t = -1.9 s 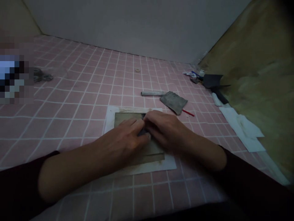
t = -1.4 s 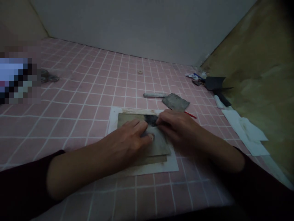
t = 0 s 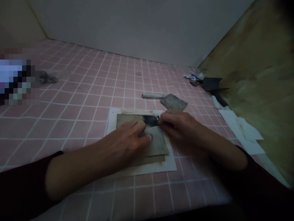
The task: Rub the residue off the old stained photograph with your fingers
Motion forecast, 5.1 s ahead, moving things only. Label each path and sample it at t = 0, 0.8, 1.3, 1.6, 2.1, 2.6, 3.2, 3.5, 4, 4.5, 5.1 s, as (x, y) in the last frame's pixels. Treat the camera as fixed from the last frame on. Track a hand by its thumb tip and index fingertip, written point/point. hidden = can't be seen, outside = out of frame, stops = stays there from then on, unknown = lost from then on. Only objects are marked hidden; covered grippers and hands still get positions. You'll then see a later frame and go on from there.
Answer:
small pale ring: (158, 118) (163, 119) (160, 121) (156, 121) (155, 123) hidden hidden hidden hidden hidden hidden
right hand: (160, 125)/(160, 130) (161, 117)/(160, 117) (159, 121)/(158, 118) (156, 123)/(155, 118) (155, 125)/(156, 123) (154, 126)/(155, 131) (153, 127)/(154, 131) (153, 126)/(154, 131) (154, 127)/(156, 131) (155, 127)/(155, 131) (153, 126)/(153, 131)

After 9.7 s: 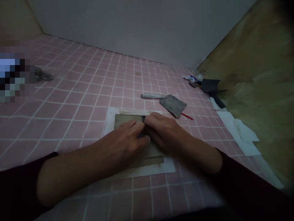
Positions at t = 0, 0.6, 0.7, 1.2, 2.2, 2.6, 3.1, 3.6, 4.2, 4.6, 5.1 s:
small pale ring: hidden hidden hidden hidden hidden (163, 120) (161, 121) (155, 122) stops
left hand: (143, 143)/(141, 147) (144, 143)/(143, 146) (144, 142)/(142, 146) (144, 144)/(144, 146) (144, 143)/(144, 146) (142, 143)/(146, 144) (142, 143)/(145, 145) stops
right hand: (154, 128)/(155, 133) (155, 128)/(156, 133) (155, 129)/(155, 134) (156, 127)/(158, 132) (156, 127)/(155, 132) (162, 118)/(164, 118) (160, 120)/(161, 119) (156, 125)/(155, 118) (157, 122)/(157, 118) (157, 125)/(156, 121) (157, 122)/(156, 120)

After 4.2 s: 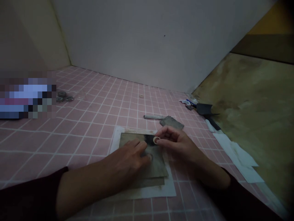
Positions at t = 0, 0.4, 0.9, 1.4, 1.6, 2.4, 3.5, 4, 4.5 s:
right hand: (157, 142)/(157, 138) (157, 143)/(156, 140) (157, 141)/(156, 139) (157, 139)/(156, 138) (155, 142)/(156, 142) (154, 146)/(155, 152) (155, 146)/(157, 151) (153, 146)/(153, 150) (155, 146)/(157, 151)

